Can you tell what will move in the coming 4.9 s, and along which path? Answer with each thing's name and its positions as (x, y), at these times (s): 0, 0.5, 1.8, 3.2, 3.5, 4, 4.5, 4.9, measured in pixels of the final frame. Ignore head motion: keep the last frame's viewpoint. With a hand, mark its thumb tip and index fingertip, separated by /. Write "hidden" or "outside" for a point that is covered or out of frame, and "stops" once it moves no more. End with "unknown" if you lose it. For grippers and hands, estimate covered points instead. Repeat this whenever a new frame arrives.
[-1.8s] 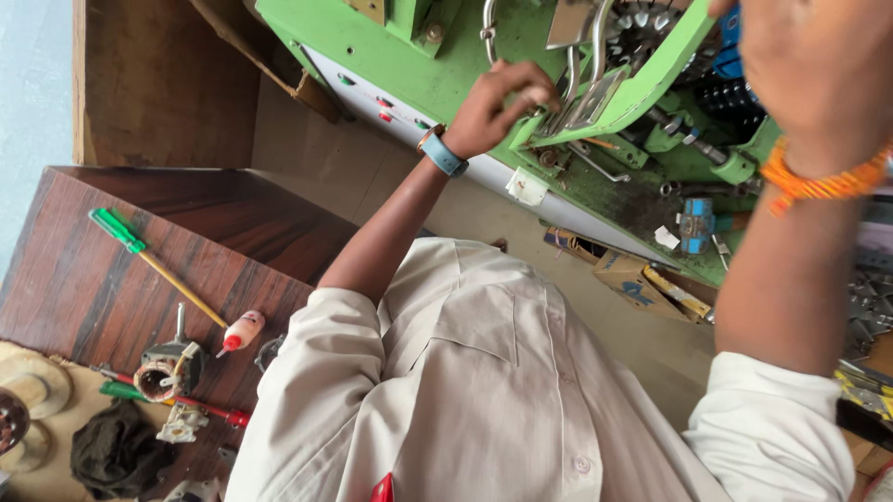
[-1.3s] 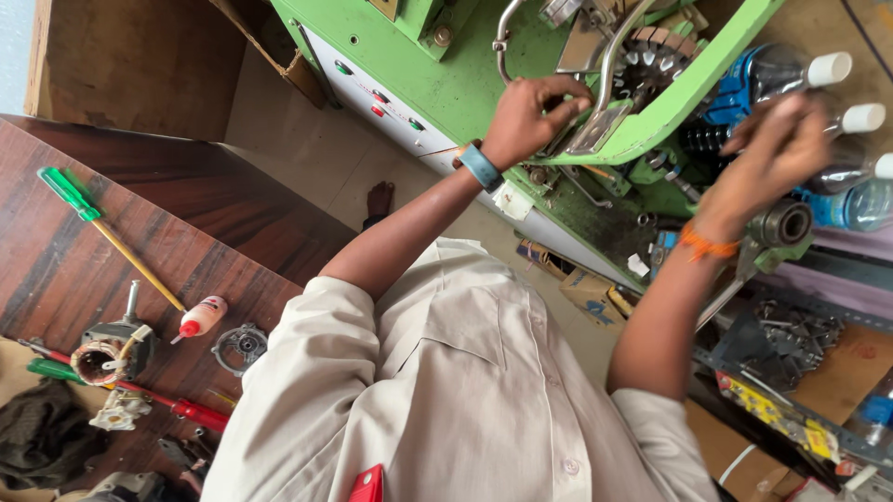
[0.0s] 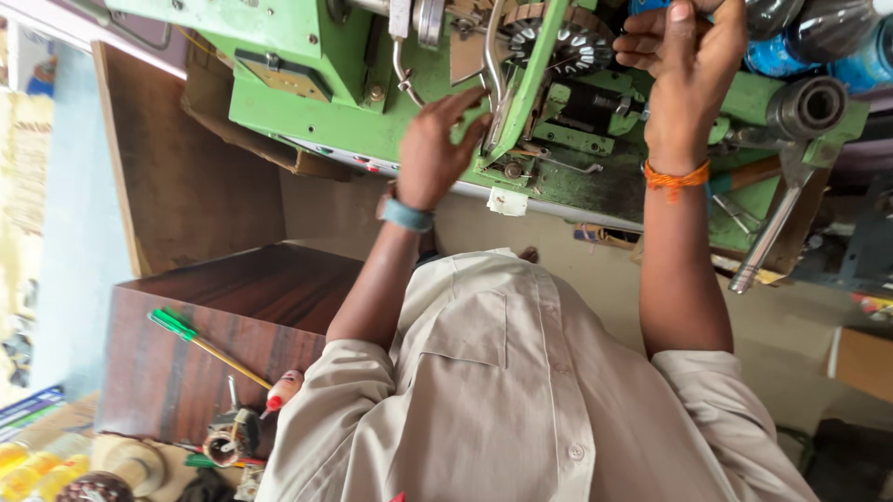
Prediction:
metal winding flyer head with curved arm: (417, 20) outside (420, 29) stops
left hand: (480, 104)/(477, 75) outside (442, 142)/(459, 118) (454, 150)/(467, 126) (458, 153)/(471, 119) (428, 87)/(438, 64) (431, 21)/(432, 16) (389, 94)/(377, 102)
right hand: (682, 3)/(681, 0) (667, 12)/(662, 29) (609, 118)/(606, 121) (552, 130)/(549, 132) (589, 93)/(594, 98) outside/(630, 8) outside outside

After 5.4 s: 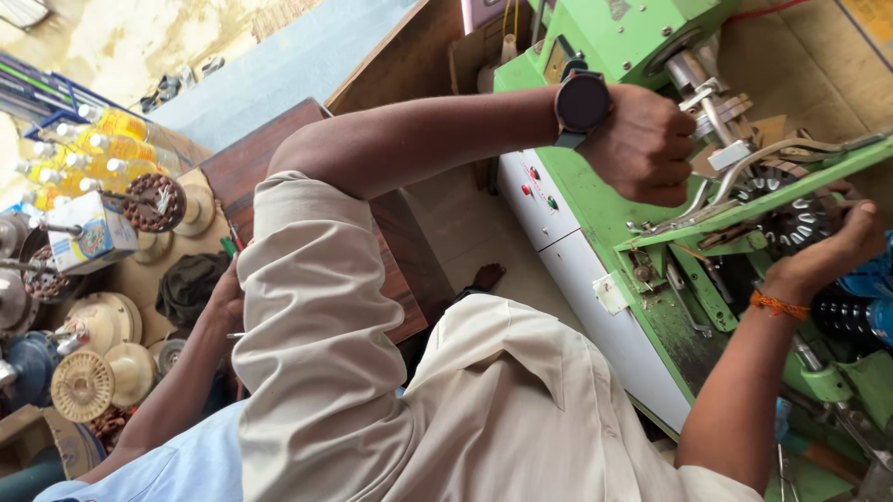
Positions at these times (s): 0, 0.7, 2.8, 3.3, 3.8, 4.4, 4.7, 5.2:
left hand: (663, 174)/(648, 163) (680, 157)/(668, 143) (638, 219)/(659, 222) (643, 231)/(676, 207) (619, 190)/(640, 168) (577, 124)/(557, 65) (576, 126)/(555, 67) (564, 137)/(563, 80)

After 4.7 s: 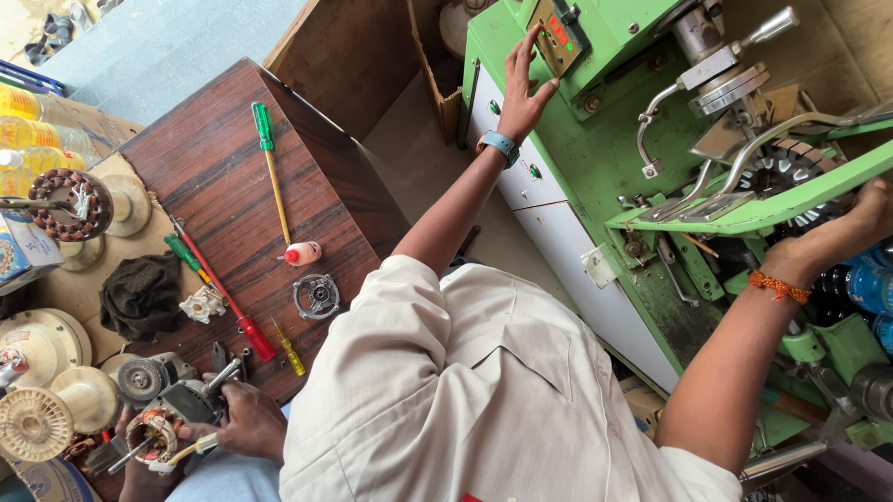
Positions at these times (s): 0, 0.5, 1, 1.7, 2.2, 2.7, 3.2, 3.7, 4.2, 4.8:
left hand: (559, 84)/(536, 16) (545, 96)/(545, 31) (534, 97)/(540, 34) (534, 94)/(542, 32) (532, 94)/(542, 31) (531, 91)/(542, 32) (528, 92)/(541, 32) (529, 92)/(540, 32) (531, 92)/(542, 29) (539, 96)/(537, 31)
right hand: (877, 179)/(875, 155) (881, 177)/(854, 159) (875, 174)/(876, 153) (871, 179)/(852, 171) (872, 180)/(851, 170) (866, 184)/(843, 174) (865, 188)/(843, 174) (871, 185)/(851, 173) (875, 180)/(863, 166) (876, 182)/(864, 167)

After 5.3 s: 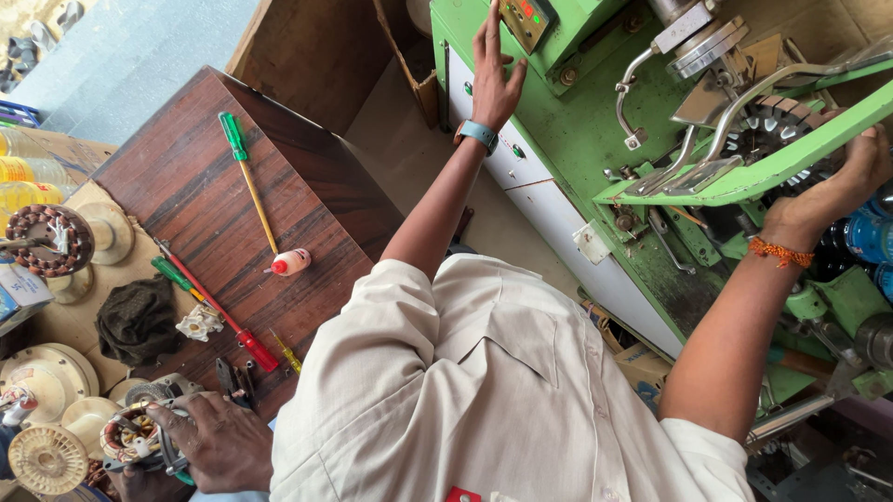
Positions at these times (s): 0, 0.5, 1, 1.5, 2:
left hand: (524, 57)/outside (486, 83)/(482, 43) (498, 133)/(493, 128) (477, 212)/(478, 201) (433, 243)/(434, 232)
right hand: (868, 126)/(853, 113) (892, 128)/(855, 91) (888, 114)/(850, 81) unknown

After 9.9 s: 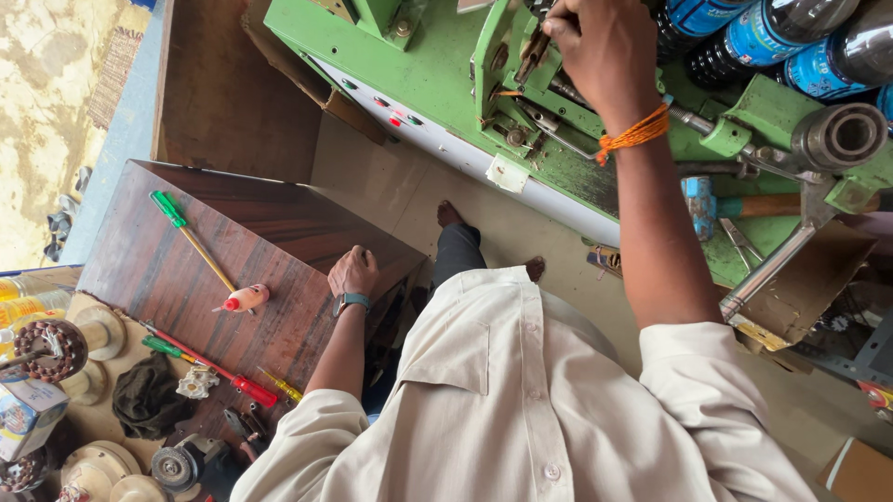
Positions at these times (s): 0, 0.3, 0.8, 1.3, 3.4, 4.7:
left hand: (368, 250)/(364, 256) (368, 251)/(364, 258) (368, 249)/(363, 256) (372, 216)/(372, 215) outside unknown
right hand: (549, 25)/(554, 23) (563, 15)/(577, 12) outside outside outside outside

